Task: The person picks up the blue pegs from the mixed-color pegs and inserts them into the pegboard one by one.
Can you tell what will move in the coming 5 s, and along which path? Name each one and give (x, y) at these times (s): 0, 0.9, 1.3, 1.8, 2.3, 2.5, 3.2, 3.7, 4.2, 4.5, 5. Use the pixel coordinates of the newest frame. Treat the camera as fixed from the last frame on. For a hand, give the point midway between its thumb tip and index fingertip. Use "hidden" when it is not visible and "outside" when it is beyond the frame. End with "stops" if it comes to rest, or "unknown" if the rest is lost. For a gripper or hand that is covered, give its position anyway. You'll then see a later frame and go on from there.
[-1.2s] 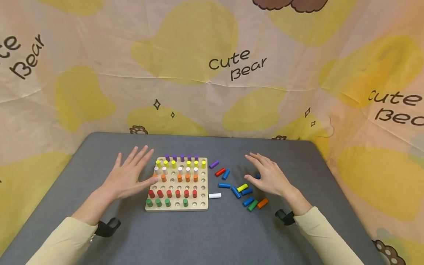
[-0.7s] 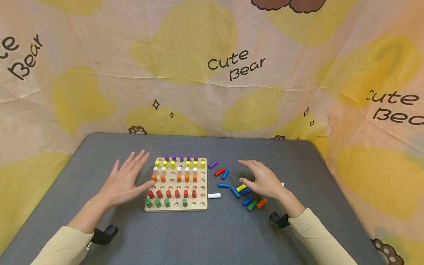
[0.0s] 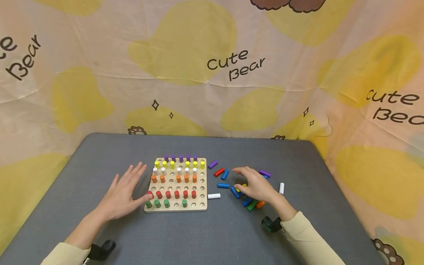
blue peg: (223, 185) (223, 185) (223, 185) (223, 185) (224, 184) (224, 184) (223, 181) (215, 174) (203, 171) (195, 172) (182, 173)
left hand: (147, 180) (148, 194) unknown
right hand: (231, 180) (224, 184) (222, 185) (221, 186) (219, 186) (219, 186) (218, 182) (210, 175) (199, 173) (192, 173) (178, 175)

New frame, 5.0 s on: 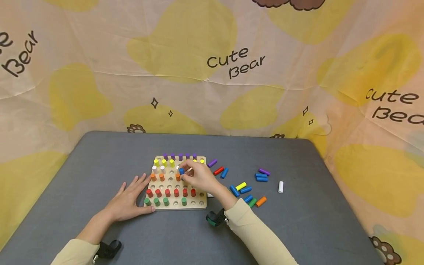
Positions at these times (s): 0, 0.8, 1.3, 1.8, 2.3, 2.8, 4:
blue peg: (182, 172) (163, 177) (156, 180) (153, 181) (151, 182) stops
right hand: (177, 173) (157, 179) (151, 180) (148, 182) (146, 182) (146, 182) (168, 171)

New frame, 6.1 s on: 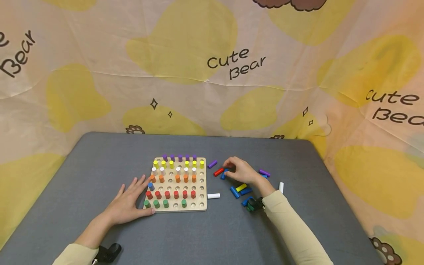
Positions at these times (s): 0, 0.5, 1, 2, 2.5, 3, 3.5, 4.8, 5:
blue peg: (224, 175) (225, 174) (226, 175) (225, 175) (225, 175) (225, 174) (221, 170) (191, 170) (186, 171)
right hand: (222, 171) (222, 174) (222, 175) (221, 176) (221, 176) (222, 175) (217, 172) (186, 171) (182, 172)

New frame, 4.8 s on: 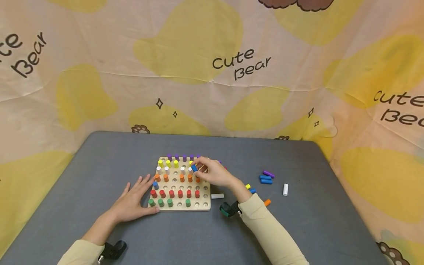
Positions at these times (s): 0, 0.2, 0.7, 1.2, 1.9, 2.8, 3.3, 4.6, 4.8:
blue peg: (195, 169) (191, 171) (179, 175) (170, 178) (165, 181) (164, 184) stops
right hand: (190, 171) (186, 172) (174, 176) (165, 179) (161, 183) (159, 184) (162, 181) (201, 171) (212, 168)

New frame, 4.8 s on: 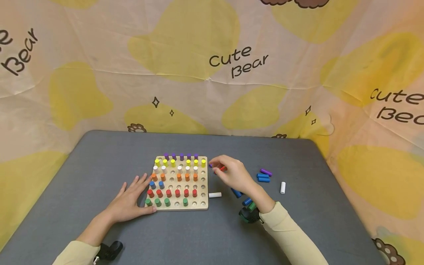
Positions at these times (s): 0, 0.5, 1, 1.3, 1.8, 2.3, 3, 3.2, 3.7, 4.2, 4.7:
blue peg: (237, 193) (237, 193) (237, 193) (236, 191) (233, 192) (229, 192) (226, 189) (226, 190) (226, 190) (225, 185) (221, 180)
yellow peg: (243, 186) (243, 186) (243, 186) (243, 186) (237, 179) stops
right hand: (209, 167) (224, 177) (233, 187) (235, 190) (232, 192) (228, 193) (224, 190) (224, 191) (224, 191) (223, 186) (218, 181)

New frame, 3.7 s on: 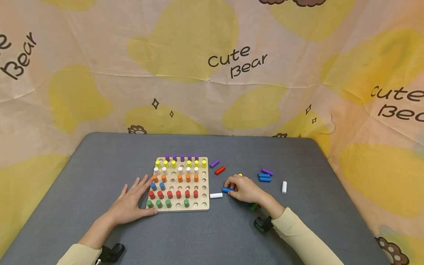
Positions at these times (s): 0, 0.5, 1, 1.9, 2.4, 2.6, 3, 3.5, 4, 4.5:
blue peg: (227, 191) (226, 185) (222, 180) (216, 171) (210, 170) (206, 171) (196, 174) (183, 177) (176, 181) (171, 183)
right hand: (225, 191) (224, 187) (219, 181) (211, 172) (206, 172) (202, 173) (192, 175) (179, 178) (172, 182) (167, 184)

